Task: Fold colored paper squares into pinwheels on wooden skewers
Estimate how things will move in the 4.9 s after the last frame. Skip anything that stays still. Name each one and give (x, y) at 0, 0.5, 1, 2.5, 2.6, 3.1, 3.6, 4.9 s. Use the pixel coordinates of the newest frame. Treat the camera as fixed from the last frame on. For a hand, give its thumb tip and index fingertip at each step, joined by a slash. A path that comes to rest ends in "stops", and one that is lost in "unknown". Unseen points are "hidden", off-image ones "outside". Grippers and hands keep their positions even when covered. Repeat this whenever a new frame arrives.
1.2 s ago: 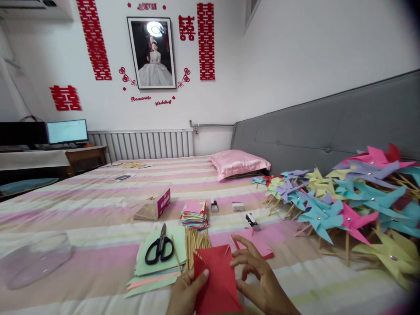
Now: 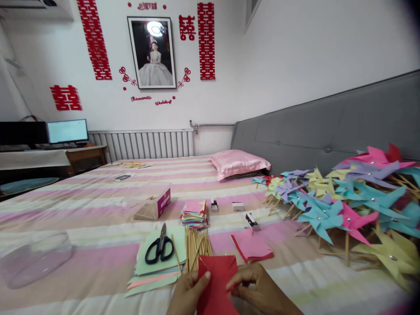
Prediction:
red paper pinwheel square: (217, 283) (219, 284) (221, 286) (221, 285) (221, 285) (208, 277) (208, 278) (211, 276)
left hand: (211, 269)/(214, 288) (214, 273)/(219, 290) (216, 276)/(226, 287) (224, 285)/(225, 281) (224, 284)/(224, 281) (204, 268)/(205, 267) (206, 269)/(207, 266) (213, 273)/(210, 277)
right hand: (228, 290)/(225, 293) (231, 285)/(231, 295) (229, 289)/(232, 296) (229, 282)/(230, 246) (229, 282)/(230, 246) (236, 266)/(235, 253) (222, 297)/(215, 291) (221, 273)/(228, 284)

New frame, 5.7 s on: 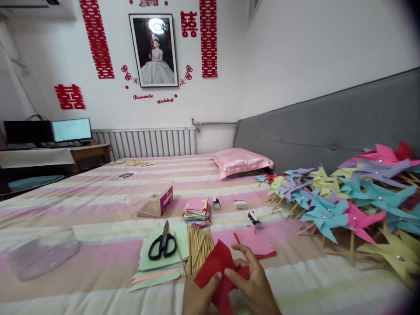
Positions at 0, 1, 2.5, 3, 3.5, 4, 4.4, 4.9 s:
red paper pinwheel square: (221, 273) (226, 289) (208, 269) (211, 267) stops
left hand: (222, 271)/(218, 267) (229, 290)/(225, 295) (211, 265)/(209, 271) (214, 266)/(214, 269) (216, 267)/(217, 271) (220, 267)/(220, 274) (218, 268)/(217, 272) (217, 268)/(216, 269)
right hand: (227, 267)/(234, 246) (230, 293)/(227, 257) (215, 292)/(213, 290) (219, 272)/(223, 285) (220, 270)/(228, 282) (222, 269)/(230, 282) (221, 270)/(230, 284) (221, 270)/(225, 274)

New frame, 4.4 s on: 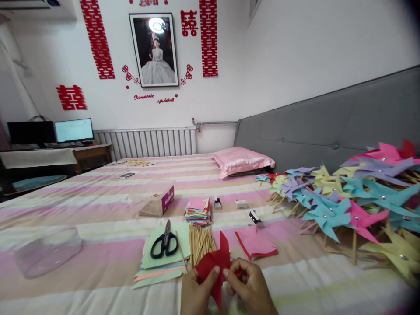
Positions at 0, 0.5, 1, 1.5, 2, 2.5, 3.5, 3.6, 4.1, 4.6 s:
red paper pinwheel square: (217, 266) (215, 266) (218, 267) (218, 267) (215, 265) (216, 266) (225, 272) (225, 276) (226, 287) (224, 282)
left hand: (219, 266)/(219, 271) (219, 266)/(217, 267) (221, 266)/(221, 266) (221, 266)/(219, 268) (217, 265)/(216, 266) (219, 266)/(216, 269) (218, 265)/(219, 270) (216, 263)/(217, 275) (227, 287)/(221, 290) (225, 281)/(220, 286)
right hand: (223, 268)/(232, 282) (223, 268)/(227, 272) (226, 267)/(228, 271) (224, 267)/(227, 272) (223, 269)/(227, 279) (223, 268)/(231, 278) (229, 265)/(237, 261) (230, 267)/(236, 258) (227, 288)/(227, 258) (228, 273)/(229, 245)

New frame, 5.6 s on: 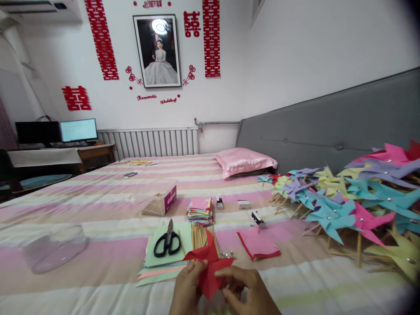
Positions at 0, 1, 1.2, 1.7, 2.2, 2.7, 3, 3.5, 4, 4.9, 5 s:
red paper pinwheel square: (209, 263) (214, 265) (216, 265) (218, 265) (219, 265) (212, 263) (205, 259) (205, 259) (206, 261) stops
left hand: (209, 261)/(205, 267) (216, 264)/(210, 276) (218, 265)/(213, 275) (220, 266)/(215, 278) (221, 265)/(219, 271) (214, 263)/(209, 271) (205, 257)/(201, 266) (205, 258)/(201, 266) (205, 260)/(202, 269) (207, 261)/(205, 269) (207, 261)/(205, 269)
right hand: (224, 291)/(215, 278) (223, 272)/(223, 285) (223, 270)/(226, 282) (225, 270)/(232, 283) (225, 268)/(231, 281) (222, 271)/(225, 271) (239, 255)/(241, 249) (241, 266)/(232, 251) (238, 265)/(231, 268) (250, 266)/(242, 268) (250, 266)/(242, 269)

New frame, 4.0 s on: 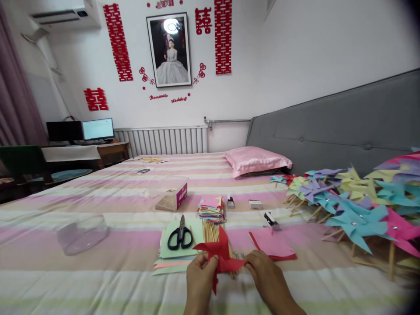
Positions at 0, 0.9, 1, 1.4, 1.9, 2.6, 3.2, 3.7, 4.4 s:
red paper pinwheel square: (220, 255) (222, 256) (222, 256) (222, 252) (231, 254) (238, 260) (240, 262) stops
small silver pin: hidden hidden hidden hidden (261, 241) (239, 269) (241, 267) (242, 267) hidden
left hand: (219, 255)/(215, 263) (221, 256)/(219, 263) (221, 255)/(219, 263) (223, 252)/(219, 259) (235, 257)/(230, 262) (244, 264)/(239, 269) (246, 268)/(238, 272) stops
right hand: (251, 262)/(243, 265) (264, 265)/(255, 266) (264, 264)/(255, 266) (267, 267)/(258, 265) (267, 242)/(262, 244) (240, 271)/(239, 273) (242, 265)/(244, 272) (246, 265)/(245, 269) (244, 265)/(245, 260)

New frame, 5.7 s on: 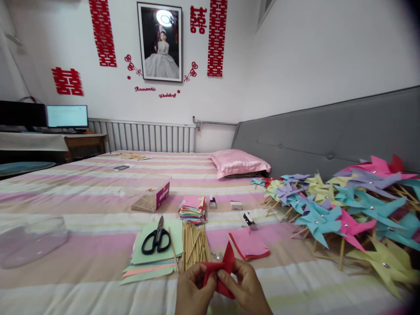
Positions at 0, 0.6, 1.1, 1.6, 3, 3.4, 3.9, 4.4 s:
red paper pinwheel square: (221, 270) (222, 271) (226, 263) (232, 260) (250, 258) (249, 256) (244, 261) (239, 272)
wooden skewer: hidden hidden hidden hidden (221, 261) (223, 270) (222, 274) (216, 264)
left hand: (222, 276)/(221, 274) (224, 276)/(219, 278) (206, 262)/(204, 265) (190, 246)/(190, 248) (219, 266)/(217, 271) (224, 273)/(220, 278) (226, 273)/(229, 281) (216, 265)/(221, 272)
right hand: (219, 269)/(213, 265) (219, 269)/(216, 266) (225, 263)/(223, 259) (232, 259)/(231, 255) (252, 254)/(248, 247) (251, 253)/(246, 244) (244, 260)/(238, 253) (236, 269)/(235, 270)

